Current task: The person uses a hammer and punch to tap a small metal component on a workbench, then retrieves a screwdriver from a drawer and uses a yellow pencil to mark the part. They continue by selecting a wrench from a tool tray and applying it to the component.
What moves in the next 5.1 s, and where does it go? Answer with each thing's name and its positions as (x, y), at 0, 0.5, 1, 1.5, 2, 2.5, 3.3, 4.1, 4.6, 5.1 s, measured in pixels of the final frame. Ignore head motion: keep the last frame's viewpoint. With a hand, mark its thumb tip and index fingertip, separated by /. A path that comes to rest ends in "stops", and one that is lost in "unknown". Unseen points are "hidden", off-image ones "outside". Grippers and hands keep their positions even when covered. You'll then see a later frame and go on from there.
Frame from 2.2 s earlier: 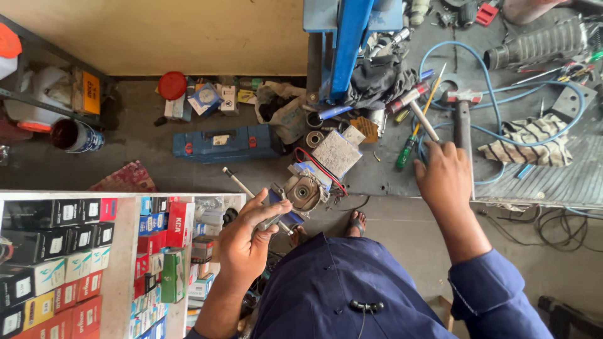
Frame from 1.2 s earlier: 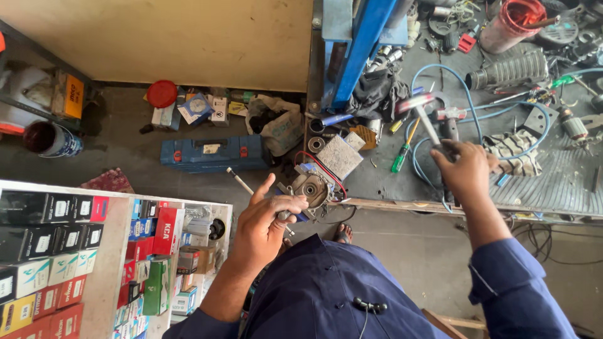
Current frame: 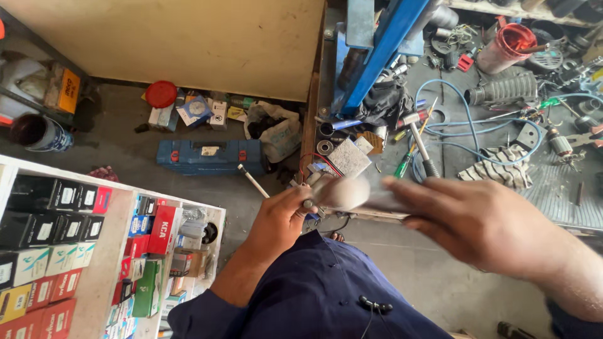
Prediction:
large hammer with dark handle: (388, 201) (355, 200) (361, 203) (360, 217) (368, 207) (365, 206) (399, 163) (464, 167) stops
left hand: (313, 204)/(318, 194) (307, 206)/(315, 193) (307, 213)/(320, 199) (308, 211)/(314, 204) (301, 216)/(314, 207) (307, 214)/(314, 201) (300, 206)/(312, 197) (312, 210)/(312, 184) (287, 222)/(284, 208) (366, 261)/(380, 262)
right hand: (425, 226)/(404, 182) (405, 219)/(338, 197) (396, 214)/(328, 201) (398, 231)/(344, 213) (394, 221)/(330, 206) (403, 215)/(336, 202) (401, 188)/(404, 160) (413, 187)/(425, 170) (396, 257)/(395, 245) outside/(458, 328)

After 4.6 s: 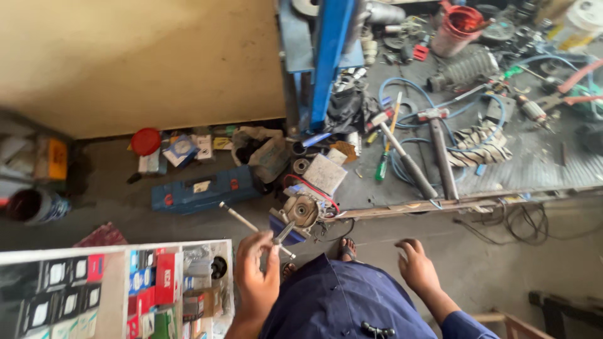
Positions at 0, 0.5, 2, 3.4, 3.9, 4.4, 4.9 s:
left hand: (276, 250)/(270, 237) (364, 270)/(377, 269) outside outside outside outside outside
right hand: (399, 256)/(396, 244) (468, 328)/(478, 314) outside outside outside outside outside

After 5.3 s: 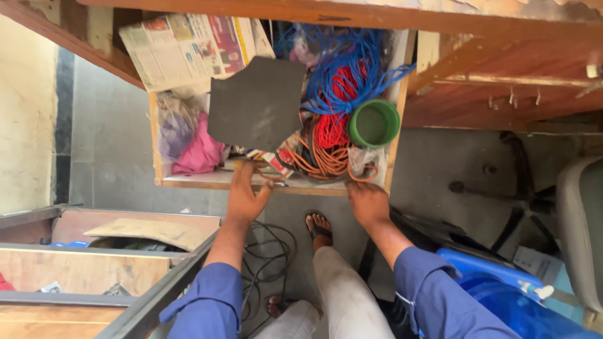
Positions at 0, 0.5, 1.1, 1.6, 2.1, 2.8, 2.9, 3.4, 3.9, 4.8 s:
wooden drawer: (278, 127) (279, 119) (267, 112) (273, 112) (264, 113) stops
blue T-handle socket wrench: hidden hidden hidden (301, 78) (321, 165) outside hidden hidden hidden hidden
left hand: (272, 179)/(263, 161) (275, 122)/(239, 115) (262, 115)/(223, 83) (251, 103)/(234, 96) (311, 156)/(317, 150) outside unknown
right hand: (351, 192)/(347, 181) (330, 185)/(345, 180) (256, 18)/outside (299, 94)/(293, 91) (373, 201)/(380, 180) outside outside outside unknown

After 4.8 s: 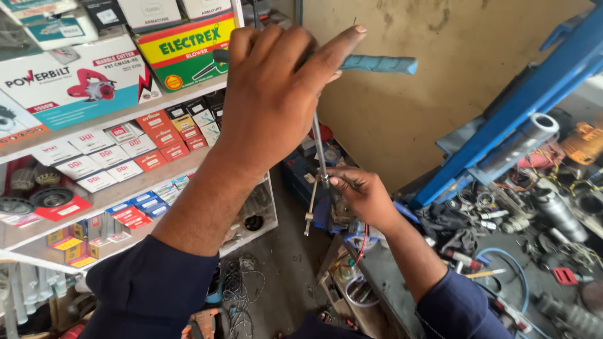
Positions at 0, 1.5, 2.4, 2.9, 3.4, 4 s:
blue T-handle socket wrench: (316, 122) (398, 291) outside outside outside outside
left hand: (329, 74)/(351, 34) (381, 250)/(383, 245) outside unknown
right hand: (332, 182)/(325, 173) outside outside outside outside outside

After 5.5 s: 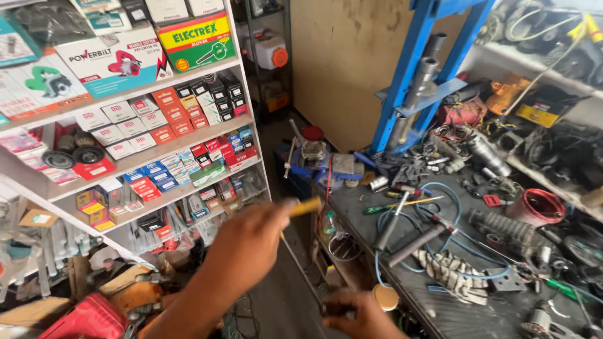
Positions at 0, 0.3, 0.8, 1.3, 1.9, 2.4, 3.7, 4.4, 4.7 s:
yellow T-handle socket wrench: (287, 245) (282, 165) (252, 39) (252, 73) (263, 83) (274, 89) (274, 88) (258, 42) (225, 57)
left hand: (283, 229)/(295, 206) (279, 140)/(288, 111) (250, 21)/outside (239, 36)/(253, 11) (256, 42)/(264, 28) (264, 45)/(273, 37) (277, 40)/(269, 27) (254, 27)/(248, 20) (218, 37)/(214, 36)
right hand: (330, 327)/(329, 311) (302, 225)/(304, 210) (293, 125)/(298, 106) (291, 134)/(295, 127) (293, 136)/(295, 129) (296, 137)/(296, 125) (299, 139)/(299, 133) stops

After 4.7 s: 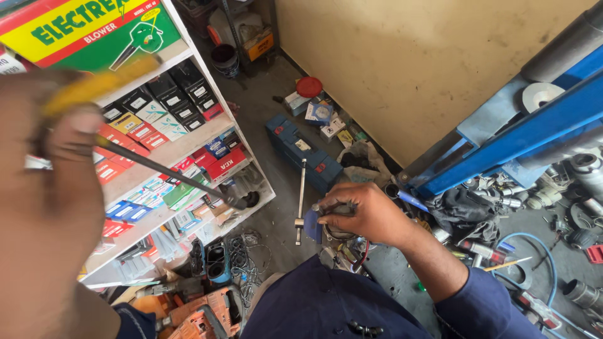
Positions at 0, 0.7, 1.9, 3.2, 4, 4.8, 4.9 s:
yellow T-handle socket wrench: (137, 158) (220, 241) (296, 291) outside outside outside outside
left hand: (93, 115)/(84, 102) (224, 245)/(217, 244) (270, 268)/(278, 273) outside outside outside outside
right hand: (323, 225)/(322, 209) (320, 226)/(314, 210) outside outside outside outside outside

